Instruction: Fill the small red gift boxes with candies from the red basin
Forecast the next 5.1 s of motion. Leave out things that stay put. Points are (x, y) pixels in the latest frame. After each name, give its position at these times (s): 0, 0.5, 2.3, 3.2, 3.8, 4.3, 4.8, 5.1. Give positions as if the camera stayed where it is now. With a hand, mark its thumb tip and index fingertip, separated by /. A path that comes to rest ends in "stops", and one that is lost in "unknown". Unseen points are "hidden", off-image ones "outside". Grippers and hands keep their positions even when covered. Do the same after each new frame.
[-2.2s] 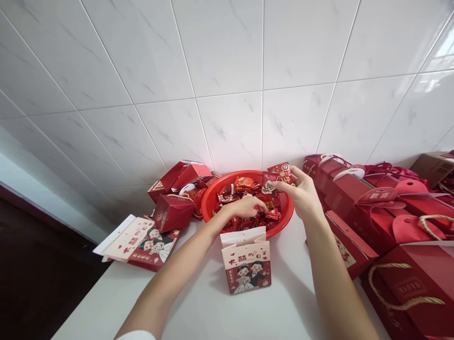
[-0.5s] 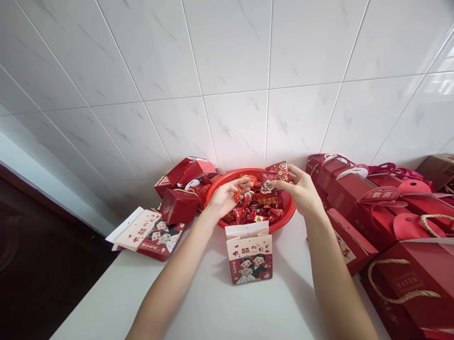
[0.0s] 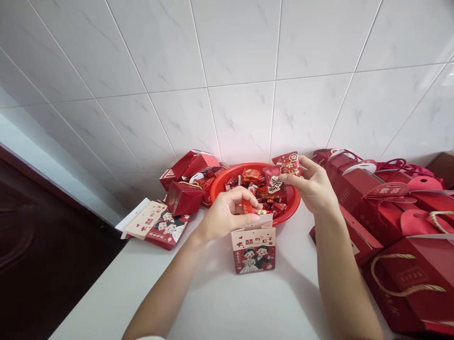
handful of red wrapped candies: (283, 170) (288, 169) (294, 166) (299, 166) (284, 180) (260, 210) (257, 223) hidden
left hand: (262, 219)/(256, 209) (256, 220)/(263, 214) (272, 216)/(275, 218) (259, 237)/(264, 227) (250, 227)/(257, 228) (250, 245)/(253, 221) (250, 245)/(255, 219) (250, 239)/(258, 223)
right hand: (279, 175)/(281, 164) (284, 174)/(286, 162) (288, 172)/(293, 160) (293, 170)/(298, 160) (276, 190)/(278, 176) (258, 215)/(249, 208) (259, 229)/(243, 225) (271, 216)/(261, 206)

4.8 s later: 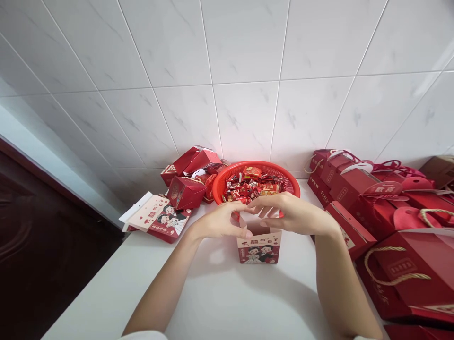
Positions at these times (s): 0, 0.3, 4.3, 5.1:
small gift box with wedding couple print: (157, 216) (157, 216) hidden (242, 250)
right hand: (262, 221)/(248, 217) (275, 208)/(265, 199) (221, 226)/(228, 222) (263, 198)/(264, 201)

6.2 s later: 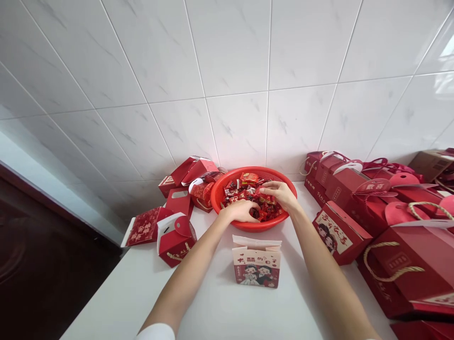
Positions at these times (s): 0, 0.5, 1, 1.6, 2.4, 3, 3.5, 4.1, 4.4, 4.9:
left hand: (257, 223)/(260, 213) (252, 207)/(258, 208) (253, 193)/(257, 193) (248, 190)/(253, 189) (257, 190)/(254, 196) (255, 192)/(254, 196) (258, 215)/(264, 213) (261, 219)/(261, 200) (261, 216)/(257, 207) (258, 205)/(257, 204)
right hand: (258, 190)/(262, 188) (260, 183)/(266, 185) (259, 189)/(262, 184) (261, 188)/(264, 183) (259, 192)/(259, 183) (259, 188)/(261, 184) (266, 182)/(270, 181) stops

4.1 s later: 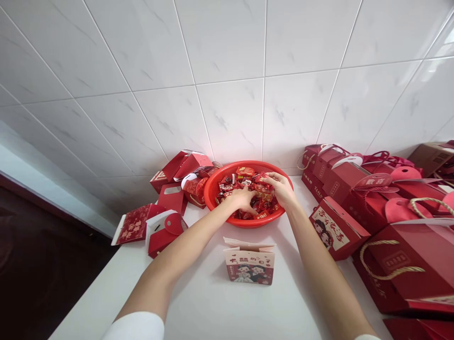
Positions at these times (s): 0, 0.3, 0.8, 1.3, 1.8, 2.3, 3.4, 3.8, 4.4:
left hand: (256, 216)/(256, 196) (256, 212)/(253, 203) (253, 201)/(252, 200) (254, 198)/(249, 201) (255, 177)/(250, 180) (251, 186)/(250, 181) (249, 190)/(255, 188) (255, 207)/(257, 207) (252, 209)/(255, 208)

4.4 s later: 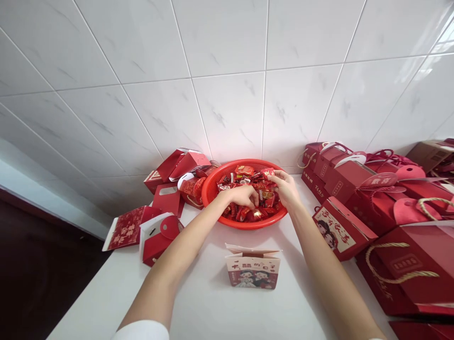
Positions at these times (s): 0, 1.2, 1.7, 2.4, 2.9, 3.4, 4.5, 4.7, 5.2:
left hand: (253, 210)/(257, 208) (257, 189)/(259, 189) (253, 211)/(257, 209) (257, 215)/(262, 209) (258, 185)/(253, 190) (258, 177)/(249, 184) (253, 222)/(255, 216) (251, 224)/(252, 218) (250, 219)/(248, 216)

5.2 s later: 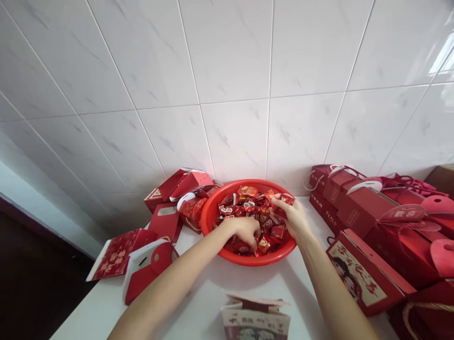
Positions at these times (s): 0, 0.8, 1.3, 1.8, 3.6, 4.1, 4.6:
handful of red wrapped candies: (280, 202) (280, 202) (280, 202) (272, 204) (305, 200) (302, 197) (299, 199)
left hand: (254, 250)/(251, 246) (254, 203)/(256, 198) (253, 202)/(255, 197) (256, 202)/(253, 195) (248, 250)/(254, 244) (240, 235)/(247, 232) (229, 213)/(239, 213)
right hand: (270, 197)/(275, 198) (271, 199)/(276, 198) (270, 199)/(275, 199) (266, 200)/(267, 198) (293, 194)/(291, 189) (289, 194)/(288, 190) (286, 195)/(285, 191)

